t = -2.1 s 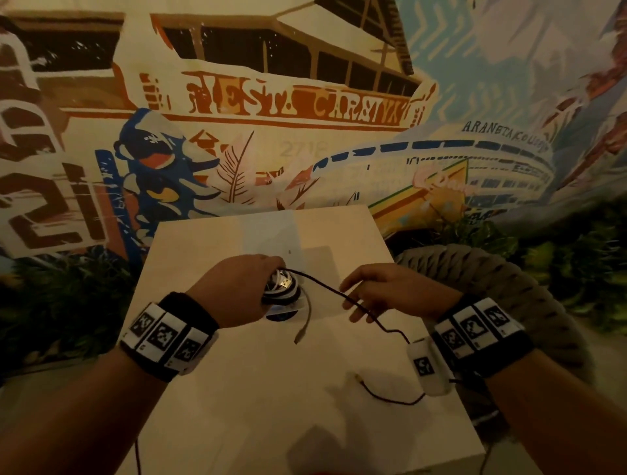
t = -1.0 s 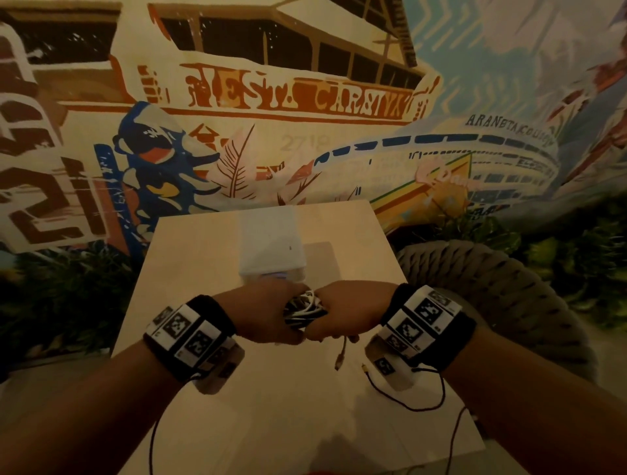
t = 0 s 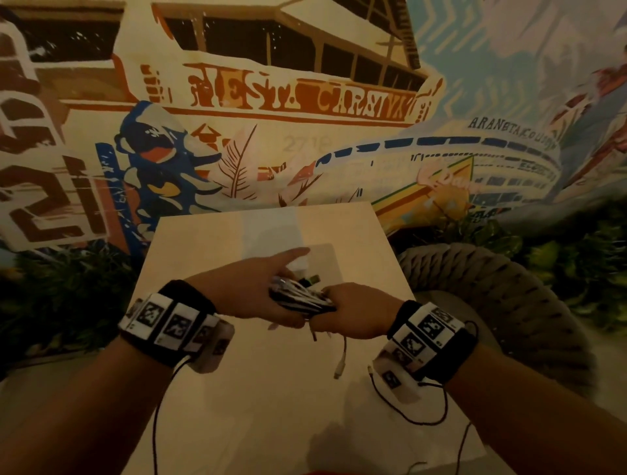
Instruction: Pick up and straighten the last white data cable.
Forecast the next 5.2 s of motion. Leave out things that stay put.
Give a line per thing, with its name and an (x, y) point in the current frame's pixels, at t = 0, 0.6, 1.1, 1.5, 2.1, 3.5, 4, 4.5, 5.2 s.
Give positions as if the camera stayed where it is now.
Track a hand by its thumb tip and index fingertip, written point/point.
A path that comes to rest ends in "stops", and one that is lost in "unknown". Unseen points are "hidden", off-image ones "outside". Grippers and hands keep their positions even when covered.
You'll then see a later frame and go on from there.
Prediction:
bundle of black and white data cables: (301, 297) (296, 267) (279, 265) (309, 285) (325, 311) (306, 289) (297, 293) (285, 280) (308, 306)
left hand: (302, 327)/(311, 248) (325, 281)/(329, 235) (309, 264)/(307, 238) (329, 299)/(333, 285) (328, 321)/(343, 295) (316, 331)/(329, 290) unknown
right hand: (306, 321)/(320, 322) (302, 314)/(291, 303) (304, 319)/(301, 326) (312, 313)/(311, 329) (332, 296)/(315, 318) (315, 321)/(293, 310) (316, 322)/(287, 297) (303, 322)/(289, 311) (307, 272)/(305, 319)

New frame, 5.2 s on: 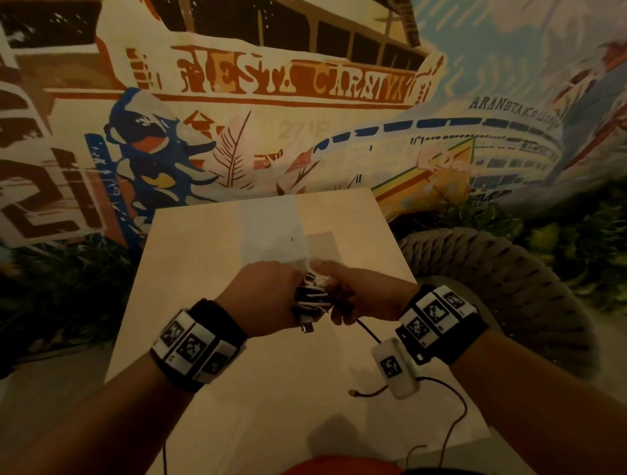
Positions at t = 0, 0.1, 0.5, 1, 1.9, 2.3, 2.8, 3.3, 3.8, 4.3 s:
bundle of black and white data cables: (312, 297) (312, 299) (319, 310) (311, 292) (312, 298) (308, 279) (308, 269) (288, 257) (308, 294) (324, 312)
left hand: (313, 308)/(307, 295) (317, 305)/(308, 299) (317, 319)/(301, 322) (309, 328)/(312, 281) (319, 333)/(324, 257) (331, 320)/(338, 283) (346, 287)/(348, 257) (319, 268)/(321, 247) (317, 299)/(320, 283) (308, 317)/(310, 310)
right hand: (309, 262)/(309, 310) (299, 300)/(306, 316) (311, 332)/(316, 332) (308, 306)/(312, 313) (312, 316)/(317, 324) (306, 292)/(290, 278) (310, 282)/(285, 278) (311, 251)/(296, 296) (332, 236)/(301, 308) (314, 334)/(301, 314)

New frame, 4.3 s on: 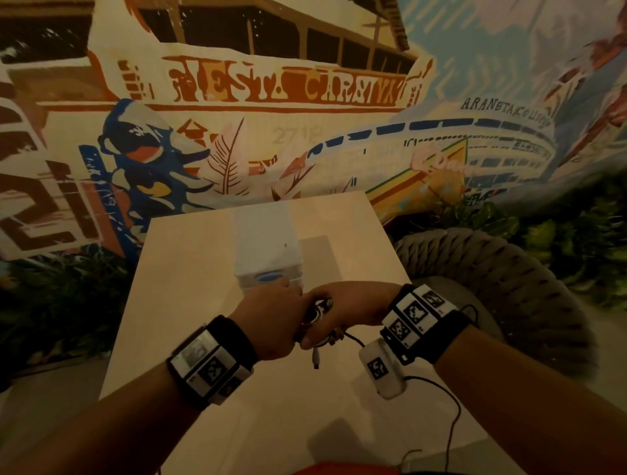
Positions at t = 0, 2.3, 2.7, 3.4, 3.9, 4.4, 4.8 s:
bundle of black and white data cables: (315, 318) (280, 286) (273, 295) (289, 291) (280, 290) (279, 299) (268, 300)
left hand: (300, 323)/(303, 317) (299, 292)/(294, 277) (297, 312)/(305, 291) (315, 301)/(312, 287) (308, 295)/(305, 270) (298, 308)/(300, 303) (291, 307)/(297, 284)
right hand: (305, 341)/(293, 321) (294, 321)/(292, 325) (321, 320)/(311, 314) (323, 283)/(322, 285) (319, 284)/(303, 280) (314, 275)/(312, 277) (291, 307)/(292, 299)

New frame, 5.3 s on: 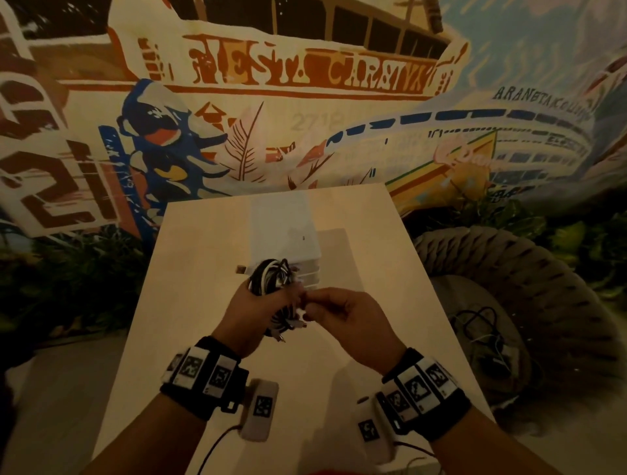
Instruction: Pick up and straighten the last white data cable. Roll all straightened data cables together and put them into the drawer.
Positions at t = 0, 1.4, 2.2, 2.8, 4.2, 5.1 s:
bundle of black and white data cables: (273, 289) (277, 246) (304, 334) (311, 325) (289, 314) (294, 314)
clear plastic drawer with blue handle: hidden (287, 300) (300, 335) (304, 332) (298, 327) (298, 327)
left hand: (301, 285)/(301, 271) (278, 252)/(270, 237) (300, 331)/(308, 323) (318, 345)/(314, 301) (267, 321)/(263, 331) (262, 247)/(247, 234)
right hand: (313, 304)/(303, 296) (296, 305)/(292, 299) (316, 361)/(307, 353) (317, 361)/(309, 354) (284, 326)/(287, 304) (282, 332)/(279, 314)

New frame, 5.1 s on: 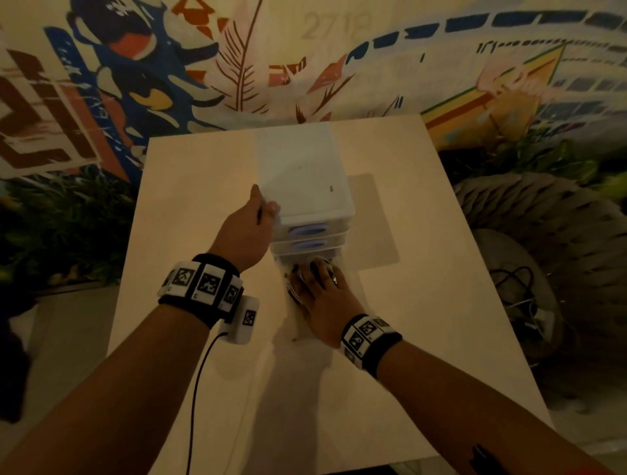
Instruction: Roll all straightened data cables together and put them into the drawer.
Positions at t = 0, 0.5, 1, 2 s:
clear plastic drawer with blue handle: (321, 298) (321, 298) (324, 293) (312, 253)
left hand: (274, 201)/(252, 183) (274, 201)/(253, 183) (274, 202)/(273, 186) (274, 202)/(275, 182)
right hand: (301, 305)/(295, 280) (349, 294)/(341, 295) (342, 327)/(332, 318) (314, 254)/(311, 246)

